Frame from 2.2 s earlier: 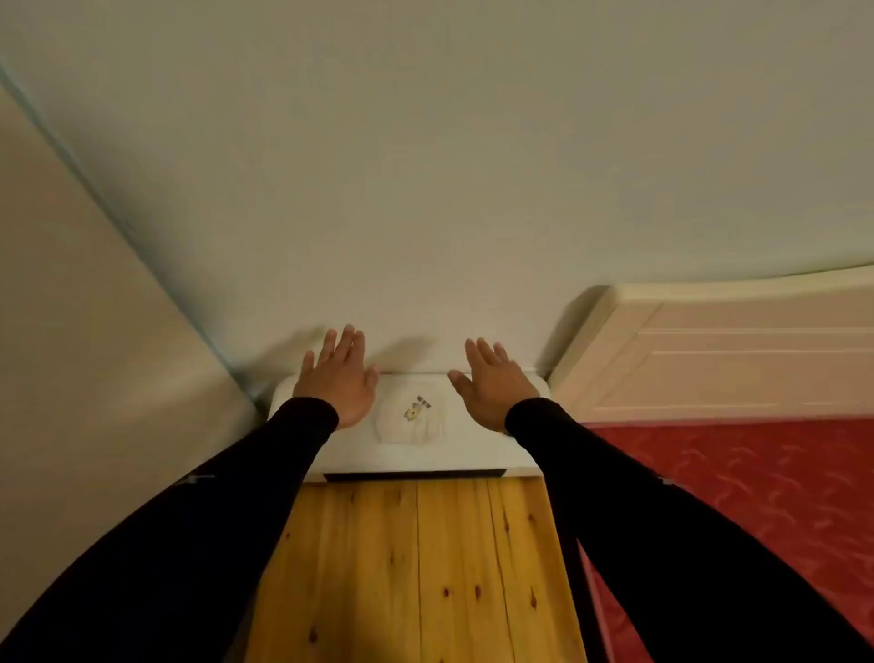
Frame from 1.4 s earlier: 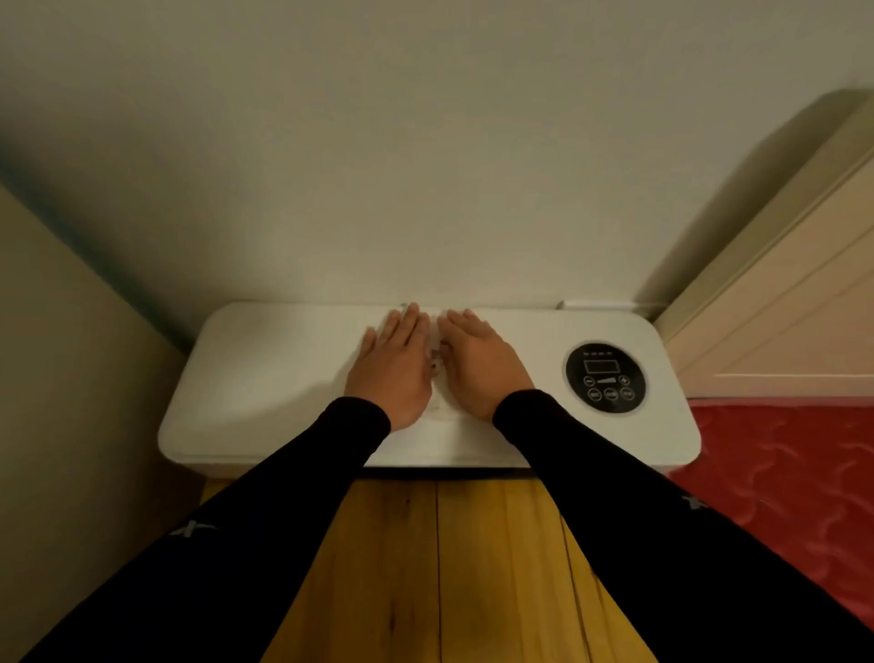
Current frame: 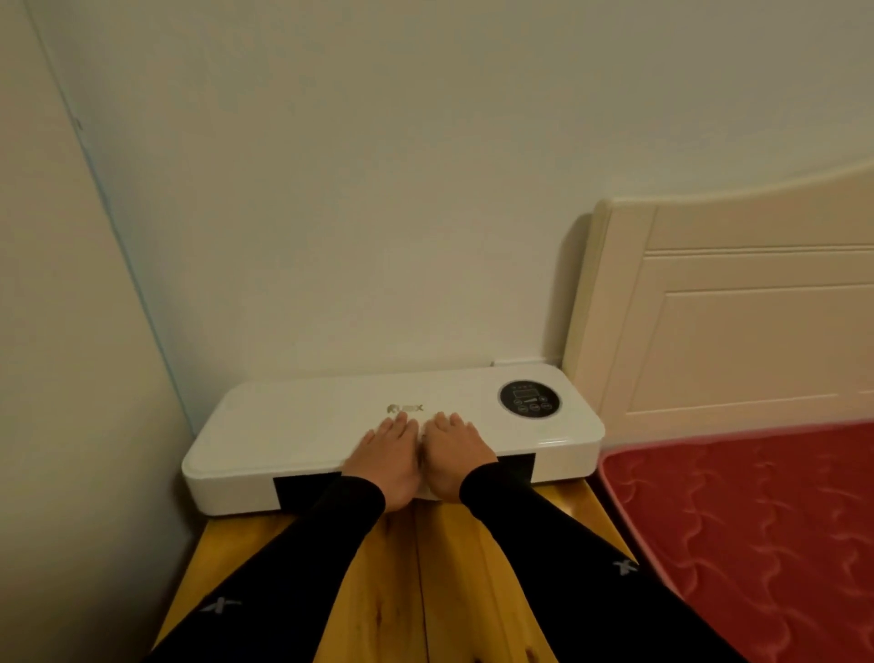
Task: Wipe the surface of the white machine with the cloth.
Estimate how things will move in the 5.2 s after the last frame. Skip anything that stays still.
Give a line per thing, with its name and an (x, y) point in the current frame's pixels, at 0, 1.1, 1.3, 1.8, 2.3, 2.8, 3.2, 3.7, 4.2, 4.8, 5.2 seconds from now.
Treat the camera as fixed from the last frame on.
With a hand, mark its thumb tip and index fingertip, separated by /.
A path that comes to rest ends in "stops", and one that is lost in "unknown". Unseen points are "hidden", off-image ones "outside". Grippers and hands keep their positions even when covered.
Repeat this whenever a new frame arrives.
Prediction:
small white patterned cloth: (421, 448) hidden hidden hidden hidden hidden hidden hidden (464, 431) (478, 429) (479, 419)
left hand: (416, 451)/(415, 415) (407, 404)/(409, 373) (409, 408)/(409, 375) (431, 447)/(416, 398) (451, 466)/(429, 408) (436, 423)/(432, 384) (433, 398)/(432, 367) (436, 406)/(434, 371) (472, 462)/(451, 404) (477, 453)/(466, 405) (467, 417)/(467, 379)
right hand: (423, 455)/(430, 425) (418, 404)/(422, 373) (419, 407)/(422, 376) (434, 438)/(433, 404) (431, 464)/(439, 414) (445, 422)/(443, 390) (442, 404)/(443, 370) (446, 409)/(448, 374) (462, 457)/(464, 406) (471, 447)/(475, 413) (473, 419)/(475, 383)

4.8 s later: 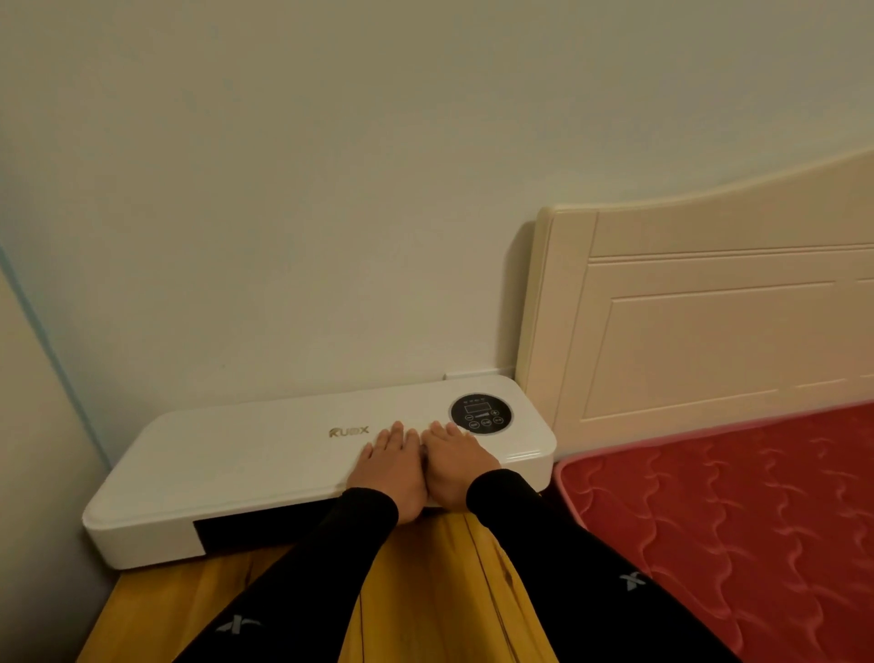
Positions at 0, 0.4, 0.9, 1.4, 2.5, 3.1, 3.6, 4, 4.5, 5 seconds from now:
small white patterned cloth: (423, 451) (426, 440) (428, 427) (431, 416) (453, 441) (448, 397) (448, 391) (454, 410) (472, 442) (478, 453)
left hand: (425, 476)/(414, 425) (416, 436)/(417, 395) (414, 415)/(418, 380) (422, 435)/(420, 394) (463, 466)/(448, 417) (442, 416)/(441, 380) (441, 408)/(441, 375) (447, 425)/(445, 389) (483, 473)/(464, 421) (485, 480)/(470, 427)
right hand: (418, 470)/(424, 432) (423, 438)/(425, 399) (424, 418)/(426, 381) (432, 434)/(432, 396) (452, 462)/(460, 427) (447, 417)/(449, 379) (449, 409)/(449, 375) (454, 426)/(455, 391) (471, 468)/(472, 429) (482, 472)/(481, 443)

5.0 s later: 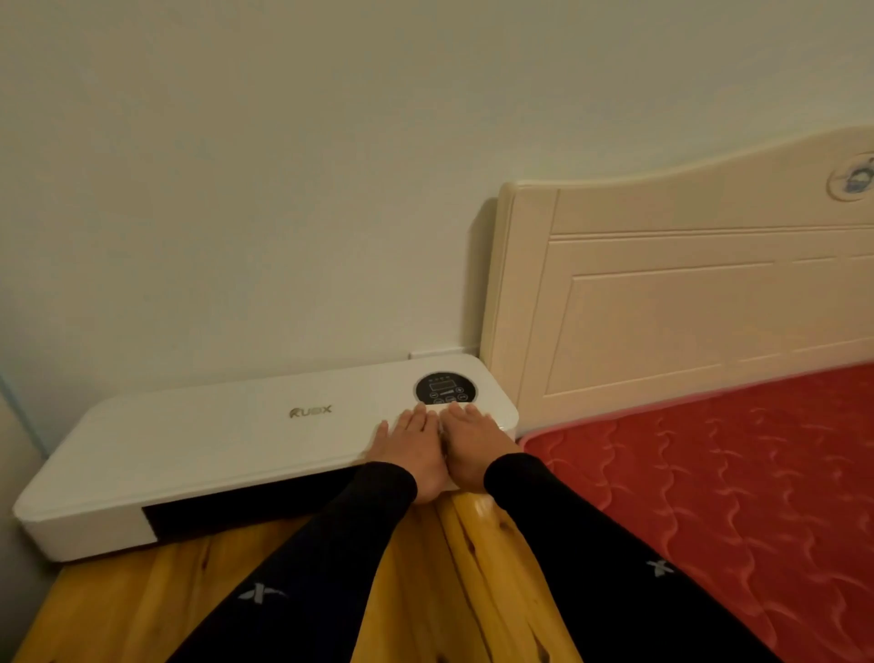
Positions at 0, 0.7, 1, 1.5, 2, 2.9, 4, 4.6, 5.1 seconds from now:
small white patterned cloth: (441, 429) (439, 418) (437, 400) (433, 376) (433, 370) (449, 411) (454, 378) (457, 374) (473, 402)
left hand: (448, 455)/(433, 404) (441, 443)/(430, 398) (442, 431)/(429, 384) (427, 394)/(426, 361) (431, 390)/(426, 354) (450, 436)/(442, 392) (453, 393)/(450, 361) (456, 390)/(452, 356) (477, 429)/(469, 388)
right hand: (445, 447)/(444, 420) (440, 436)/(441, 414) (442, 422)/(440, 396) (435, 393)/(435, 362) (427, 401)/(433, 354) (453, 432)/(450, 397) (451, 404)/(452, 365) (454, 396)/(456, 361) (477, 430)/(475, 393)

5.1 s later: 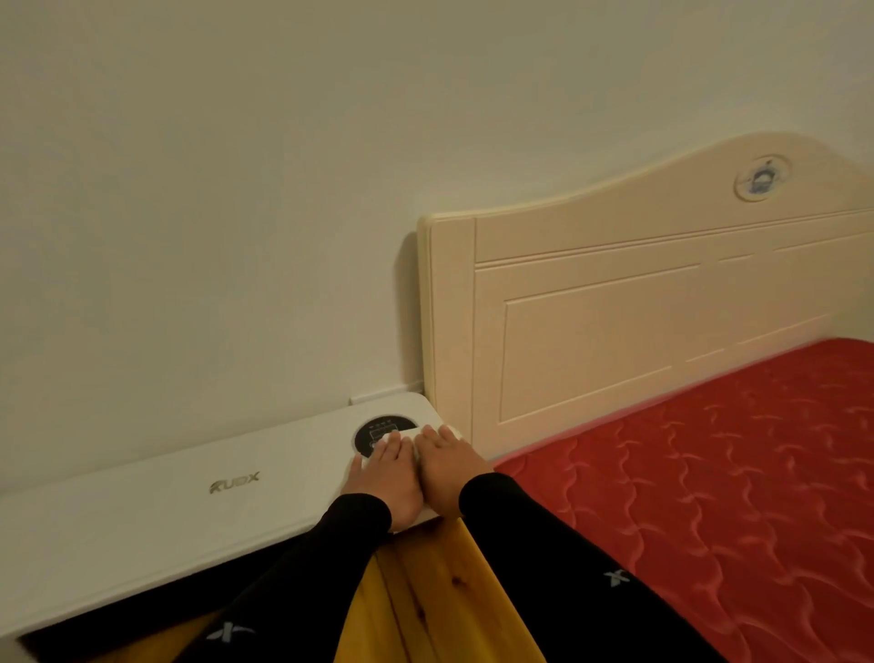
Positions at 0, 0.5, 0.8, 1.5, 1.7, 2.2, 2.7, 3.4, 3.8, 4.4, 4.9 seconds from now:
small white patterned cloth: (415, 446) (415, 472) (413, 450) (415, 418) (415, 418) (437, 444) (457, 462) (443, 423) (437, 414) (445, 427) (461, 458)
left hand: (418, 477)/(410, 432) (416, 491)/(411, 450) (416, 472)/(409, 438) (411, 428)/(408, 402) (412, 428)/(408, 402) (437, 457)/(433, 426) (446, 483)/(448, 442) (445, 444)/(437, 410) (440, 426)/(431, 399) (447, 440)/(438, 410) (453, 483)/(452, 436)
right hand: (422, 475)/(420, 434) (418, 493)/(417, 453) (411, 469)/(414, 446) (415, 441)/(416, 408) (412, 444)/(416, 408) (446, 458)/(443, 438) (455, 468)/(448, 464) (444, 427)/(428, 435) (442, 420)/(422, 423) (447, 441)/(433, 447) (454, 462)/(454, 454)

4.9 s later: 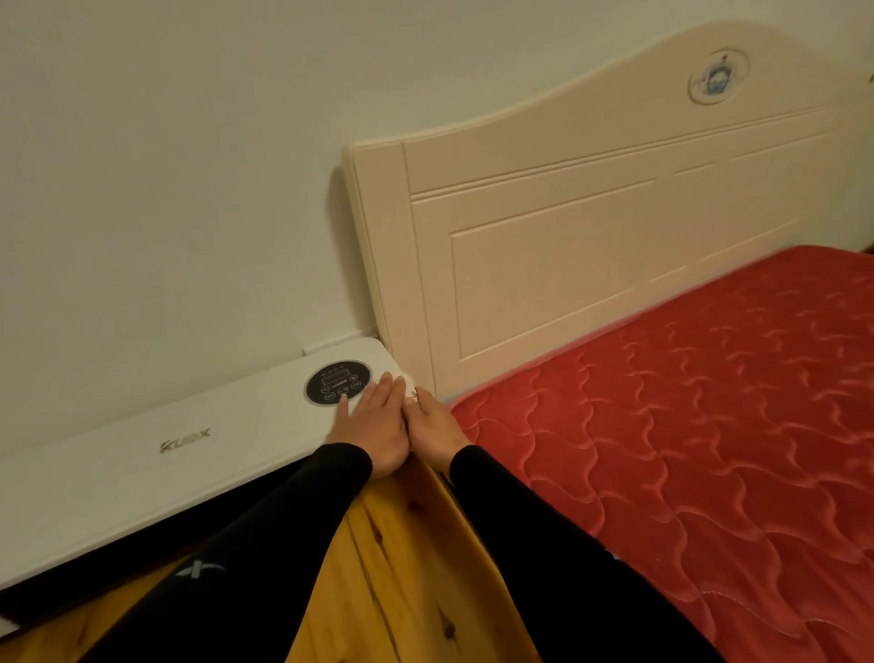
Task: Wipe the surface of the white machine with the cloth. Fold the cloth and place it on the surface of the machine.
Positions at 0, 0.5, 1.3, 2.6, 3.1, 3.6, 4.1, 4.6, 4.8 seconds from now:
small white patterned cloth: (410, 394) (404, 382) (388, 353) (395, 422) (374, 440) (396, 434) (388, 419) (381, 433) (359, 445)
left hand: (402, 417)/(401, 373) (407, 407)/(395, 365) (389, 366)/(381, 341) (379, 437)/(377, 389) (367, 444)/(352, 400) (388, 436)/(378, 384) (370, 435)/(379, 373) (368, 437)/(363, 387) (341, 450)/(343, 397)
right hand: (401, 397)/(406, 392) (395, 381)/(397, 384) (392, 363)/(376, 375) (378, 436)/(408, 402) (364, 487)/(366, 434) (400, 439)/(403, 382) (382, 433)/(385, 366) (380, 433)/(366, 370) (356, 433)/(351, 377)

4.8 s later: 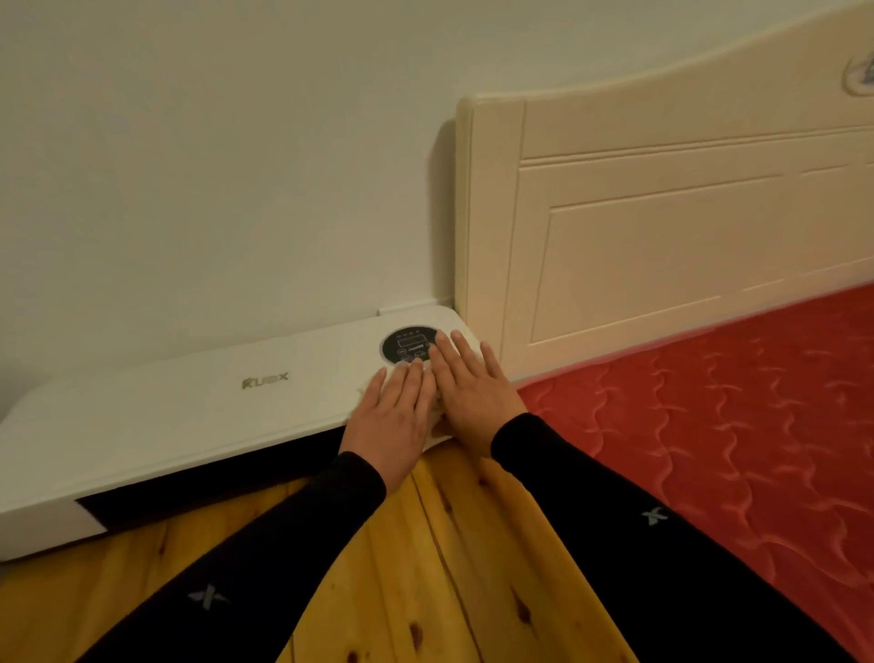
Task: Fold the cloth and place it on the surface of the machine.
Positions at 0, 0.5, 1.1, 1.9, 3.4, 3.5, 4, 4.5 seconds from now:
small white patterned cloth: (437, 413) (373, 430) (378, 431) (452, 406) (246, 466) (237, 468) (249, 464) (358, 433)
left hand: (423, 414)/(428, 362) (358, 437)/(364, 379) (372, 439)/(362, 379) (437, 418)/(434, 363) (241, 483)/(232, 420) (230, 487)/(220, 423) (251, 478)/(231, 418) (351, 445)/(341, 387)
right hand: (432, 400)/(433, 342) (375, 413)/(375, 365) (375, 423)/(377, 368) (448, 399)/(449, 350) (246, 464)/(257, 400) (233, 468)/(244, 401) (251, 457)/(252, 402) (352, 434)/(354, 375)

